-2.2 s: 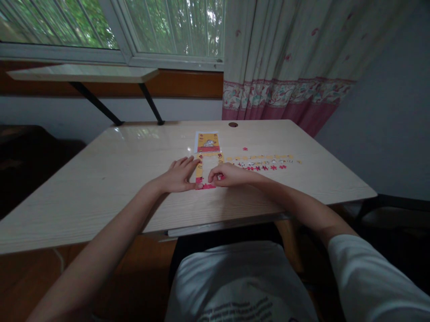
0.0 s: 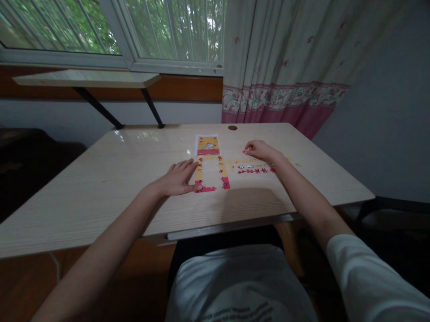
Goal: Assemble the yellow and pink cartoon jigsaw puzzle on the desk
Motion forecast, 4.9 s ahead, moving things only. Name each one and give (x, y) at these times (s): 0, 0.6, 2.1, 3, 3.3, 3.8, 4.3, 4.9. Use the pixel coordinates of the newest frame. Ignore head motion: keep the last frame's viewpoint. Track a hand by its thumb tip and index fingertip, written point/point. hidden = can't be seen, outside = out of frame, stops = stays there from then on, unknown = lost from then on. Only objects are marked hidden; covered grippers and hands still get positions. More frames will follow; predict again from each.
pink edge puzzle piece: (245, 151) (243, 152) (218, 187) stops
right hand: (246, 153)/(246, 152) (242, 154)/(244, 151) (218, 188)/(217, 188) (229, 185)/(228, 184) (227, 188)/(227, 187) (226, 189)/(222, 189) (229, 187)/(227, 188) (227, 187)/(231, 190)

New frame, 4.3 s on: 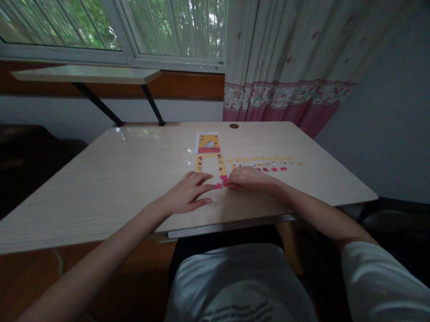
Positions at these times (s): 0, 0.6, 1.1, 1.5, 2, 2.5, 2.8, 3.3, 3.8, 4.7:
left hand: (211, 202)/(217, 189) (211, 202)/(217, 189) (210, 201)/(217, 189) (209, 197)/(214, 183) (199, 171)/(198, 158) (200, 179)/(199, 159) (200, 184)/(198, 160) (201, 184)/(199, 160) (201, 169)/(198, 154) (198, 168)/(197, 159)
right hand: (230, 186)/(229, 187) (229, 186)/(232, 189) (228, 187)/(229, 189) (226, 182)/(224, 181) (226, 184)/(223, 185) (227, 173)/(222, 162) (220, 183)/(217, 160) (220, 184)/(218, 161) (225, 181)/(221, 159) (223, 182)/(219, 164)

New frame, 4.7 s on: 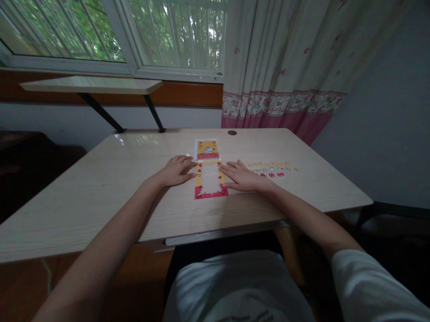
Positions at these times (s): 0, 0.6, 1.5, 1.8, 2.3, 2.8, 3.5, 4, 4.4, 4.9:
yellow puzzle piece: hidden hidden hidden hidden (238, 166) (237, 164) (232, 157) (232, 158) (227, 161) (205, 164)
right hand: (221, 188)/(217, 170) (232, 172)/(228, 163) (245, 164)/(243, 166) (239, 162)/(235, 162) (236, 166)/(236, 165) (237, 166)/(237, 166) (231, 157)/(231, 156) (230, 158)/(233, 158) (225, 160)/(227, 160) (207, 163)/(206, 162)

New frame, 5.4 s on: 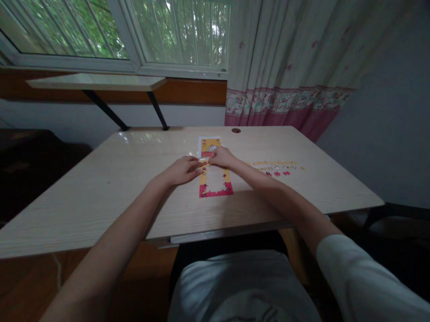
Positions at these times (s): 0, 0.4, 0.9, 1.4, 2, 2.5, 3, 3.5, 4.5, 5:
yellow puzzle piece: hidden hidden hidden hidden (240, 161) (207, 164) (206, 164) (224, 152) (238, 159) (238, 159)
right hand: (209, 162)/(211, 163) (209, 163)/(210, 162) (246, 154)/(242, 155) (260, 153)/(258, 154) (242, 160)/(239, 161) (206, 166)/(210, 164) (209, 164)/(210, 164) (228, 149)/(228, 153) (255, 153)/(253, 154) (297, 154)/(297, 156)

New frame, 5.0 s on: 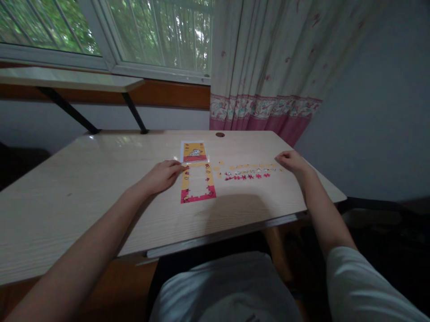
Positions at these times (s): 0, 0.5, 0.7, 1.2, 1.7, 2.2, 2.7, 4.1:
yellow puzzle piece: (274, 164) (274, 163) (274, 164) (267, 160) (211, 164) (195, 164) stops
right hand: (276, 158)/(277, 159) (272, 164)/(274, 164) (273, 167)/(275, 165) (264, 160)/(269, 160) (211, 165)/(211, 163) (194, 165)/(194, 164) (192, 168)/(192, 166) (201, 165)/(196, 166)

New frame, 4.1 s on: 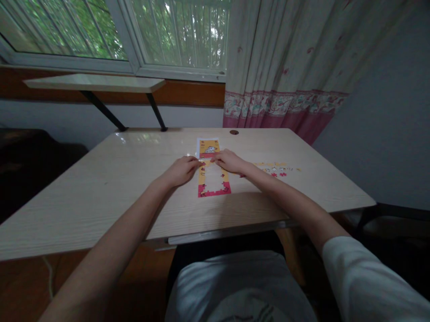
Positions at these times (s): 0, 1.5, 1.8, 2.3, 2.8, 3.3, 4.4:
right hand: (216, 161)/(211, 162) (212, 163)/(205, 166) (210, 161)/(203, 164) (211, 162)/(203, 166) (212, 164)/(206, 167) (246, 155)/(241, 156) (242, 164)/(240, 166)

